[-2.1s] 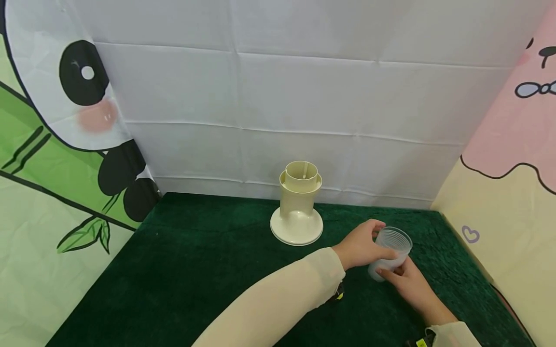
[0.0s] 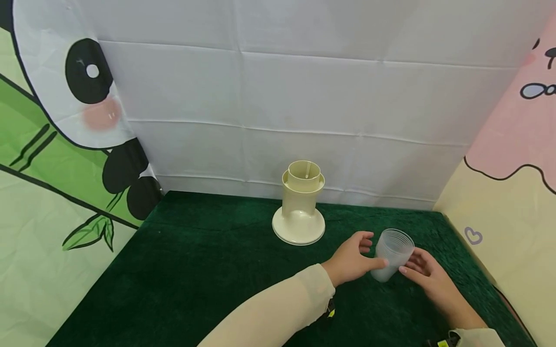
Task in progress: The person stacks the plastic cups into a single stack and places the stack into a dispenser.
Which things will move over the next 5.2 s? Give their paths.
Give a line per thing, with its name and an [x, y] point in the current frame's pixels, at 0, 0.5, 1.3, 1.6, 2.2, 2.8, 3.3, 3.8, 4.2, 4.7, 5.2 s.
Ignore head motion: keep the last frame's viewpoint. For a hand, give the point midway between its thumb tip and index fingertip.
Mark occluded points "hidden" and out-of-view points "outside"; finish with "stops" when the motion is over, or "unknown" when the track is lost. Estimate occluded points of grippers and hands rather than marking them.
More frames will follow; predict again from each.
stack of clear plastic cups: [392, 254] [392, 254] [391, 254] [383, 254] [359, 246] [328, 223] [316, 197] [311, 166] [309, 152] [310, 142] [309, 146]
left hand: [372, 246] [375, 247] [375, 247] [368, 246] [344, 237] [312, 215] [299, 191] [295, 160] [293, 145] [294, 135] [294, 139]
right hand: [393, 254] [391, 252] [389, 251] [382, 250] [359, 241] [326, 218] [314, 194] [309, 163] [307, 148] [308, 138] [305, 142]

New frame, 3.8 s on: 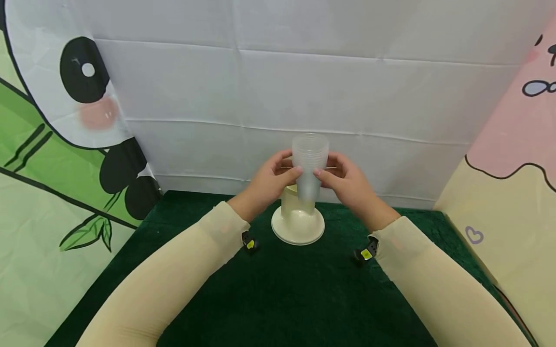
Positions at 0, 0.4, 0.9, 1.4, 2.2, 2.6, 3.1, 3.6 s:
stack of clear plastic cups: [309, 166] [308, 152] [309, 141] [308, 145] [303, 157] [302, 161] [301, 166] [302, 167]
left hand: [293, 160] [291, 145] [292, 134] [292, 138] [288, 152] [287, 159] [284, 168] [286, 162]
right hand: [308, 162] [306, 148] [306, 137] [304, 141] [301, 153] [299, 162] [298, 169] [303, 160]

